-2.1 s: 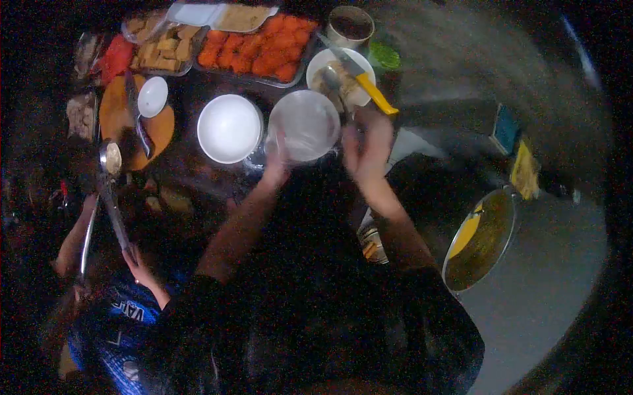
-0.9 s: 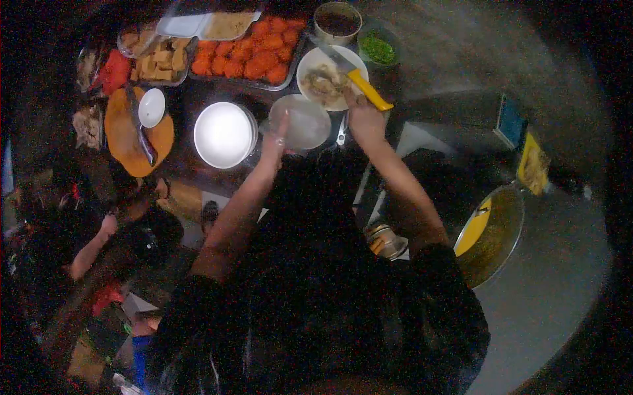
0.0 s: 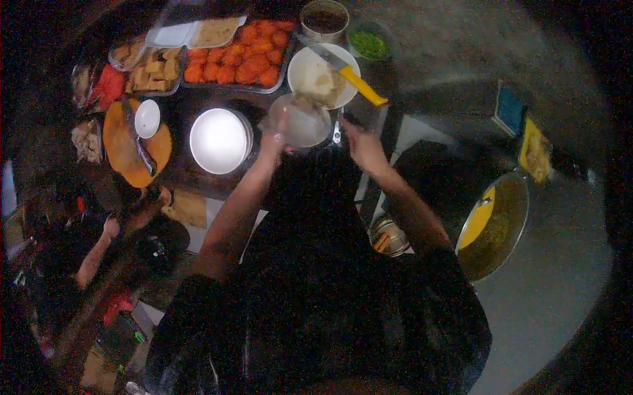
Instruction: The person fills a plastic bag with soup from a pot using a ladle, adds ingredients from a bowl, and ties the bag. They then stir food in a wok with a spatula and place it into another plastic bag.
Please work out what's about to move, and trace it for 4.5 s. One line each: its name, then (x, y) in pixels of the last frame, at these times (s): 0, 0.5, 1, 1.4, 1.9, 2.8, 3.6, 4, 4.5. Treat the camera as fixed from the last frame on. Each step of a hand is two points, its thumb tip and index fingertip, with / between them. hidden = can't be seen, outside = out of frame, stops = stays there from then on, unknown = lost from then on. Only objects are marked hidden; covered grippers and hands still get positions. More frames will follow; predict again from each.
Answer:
white ceramic bowl: (300, 119) (303, 123) (298, 122) (296, 126) (290, 133) (285, 85) (286, 63) (286, 58) (304, 55)
clear plastic bag: (296, 122) (298, 126) (294, 125) (291, 129) (286, 137) (280, 87) (283, 66) (283, 62) (300, 58)
metal spoon: (318, 104) (319, 102) (316, 106) (334, 87) (316, 101) (326, 93) stops
left hand: (286, 109)/(284, 116) (288, 113)/(283, 111) (283, 116)/(277, 111) (278, 122)/(277, 119) (273, 131)/(269, 126) (264, 79)/(257, 72) (261, 55)/(267, 57) (264, 50)/(262, 52) (281, 47)/(278, 45)
right hand: (353, 133)/(342, 115) (353, 127)/(346, 111) (351, 132)/(344, 119) (361, 117)/(355, 102) (348, 123)/(339, 113) (326, 30)/(331, 28) (338, 23)/(347, 22) (351, 24)/(352, 22) (377, 35)/(376, 34)

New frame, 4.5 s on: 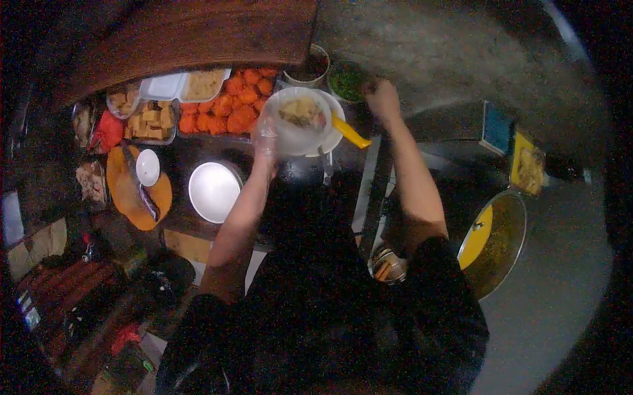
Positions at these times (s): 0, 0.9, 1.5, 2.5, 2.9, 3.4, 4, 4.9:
white ceramic bowl: (298, 120) (303, 114) (327, 167) (401, 156) (426, 187) (414, 165) (407, 145) (436, 150)
clear plastic bag: (294, 123) (299, 116) (319, 172) (393, 156) (419, 186) (408, 163) (403, 142) (432, 149)
long-handled ladle: (479, 225) (479, 225) (478, 215) (424, 242) (447, 227) (432, 270) (436, 252) (428, 222)
left hand: (274, 115)/(271, 108) (288, 111)/(291, 107) (325, 168)/(319, 161) (399, 140)/(390, 135) (433, 169)/(420, 158) (420, 142)/(407, 138) (413, 129)/(403, 123) (437, 127)/(434, 126)
right hand: (371, 91)/(370, 88) (439, 132)/(452, 125) (497, 219)/(501, 215) (417, 311)/(422, 310) (426, 257)/(434, 250) (425, 342)/(423, 345) (457, 331)/(442, 327) (463, 269)/(456, 267)

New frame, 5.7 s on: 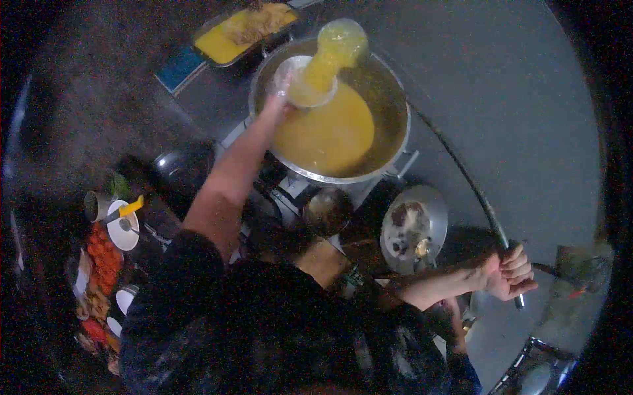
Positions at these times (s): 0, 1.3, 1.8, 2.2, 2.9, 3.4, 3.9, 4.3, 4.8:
white ceramic bowl: (305, 83) (306, 83) (216, 182) (196, 274) (184, 282) (179, 287) stops
clear plastic bag: (302, 84) (293, 89) (179, 224) (169, 303) (166, 307) (144, 318) (153, 318) (155, 315) (158, 301)
long-handled ladle: (450, 153) (434, 138) (187, 259) hidden hidden hidden hidden hidden hidden
left hand: (288, 62)/(293, 66) (274, 77)/(278, 78) (155, 223)/(165, 191) (150, 297)/(159, 282) (154, 305)/(167, 302) (152, 324)/(144, 320) (159, 317)/(146, 316) (158, 312)/(151, 308) (164, 314)/(160, 309)
right hand: (537, 265)/(516, 267) (543, 265)/(521, 273) (263, 111)/(267, 108) (131, 282)/(133, 281) (145, 305)/(148, 302) (135, 294)/(124, 295) (157, 325)/(151, 327) (153, 318)/(150, 318) (154, 307)/(155, 300)

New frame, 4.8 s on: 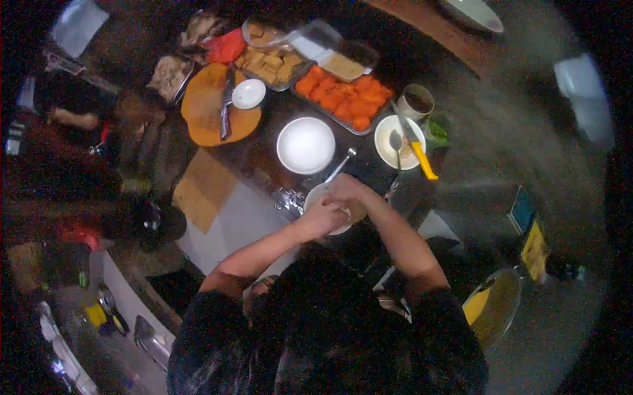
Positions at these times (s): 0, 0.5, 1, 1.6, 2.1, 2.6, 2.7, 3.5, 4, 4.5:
clear plastic bag: (348, 209) (350, 212) (344, 217) (321, 265) (221, 234) hidden hidden hidden hidden hidden
clear plastic bag: hidden hidden hidden hidden hidden (429, 203) (331, 278) (395, 236) (401, 212) (358, 236)
left hand: (337, 223)/(345, 218) (342, 225)/(340, 223) (320, 208)/(335, 206) (298, 263)/(311, 250) (156, 254)/(175, 230) (88, 213)/(103, 183) (79, 194)/(100, 162) (344, 194)/(363, 213) (357, 215)/(357, 207) (337, 234)/(330, 229)
right hand: (329, 196)/(334, 194) (333, 194)/(337, 196) (344, 216)/(340, 214) (322, 256)/(316, 241) (512, 146)/(537, 146) (420, 240)/(417, 238) (393, 299)/(381, 294) (443, 208)/(441, 209) (461, 206)/(459, 211) (359, 230)/(365, 232)

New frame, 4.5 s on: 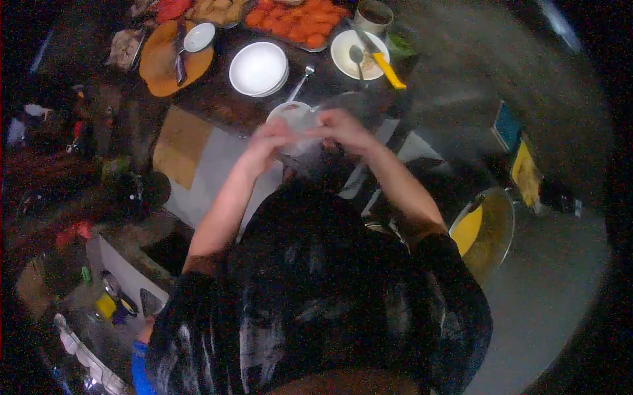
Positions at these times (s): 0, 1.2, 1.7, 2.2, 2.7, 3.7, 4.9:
white ceramic bowl: (292, 126) (361, 108) (351, 104) (349, 109) (412, 138) hidden (483, 215)
long-handled ladle: (490, 218) (490, 218) (490, 218) (490, 218) (490, 218) (505, 283) (479, 333)
clear plastic bag: (315, 133) (343, 111) (356, 103) (356, 105) (435, 153) hidden (493, 225)
left hand: (290, 133)/(283, 129) (339, 130)/(340, 86) (345, 154)/(345, 142) (335, 119)/(338, 112) (419, 141)/(415, 135) unknown
right hand: (314, 126)/(321, 128) (389, 129)/(403, 114) (362, 127)/(360, 127) (370, 129)/(384, 125) (430, 161)/(453, 148) (511, 297)/(508, 294) outside

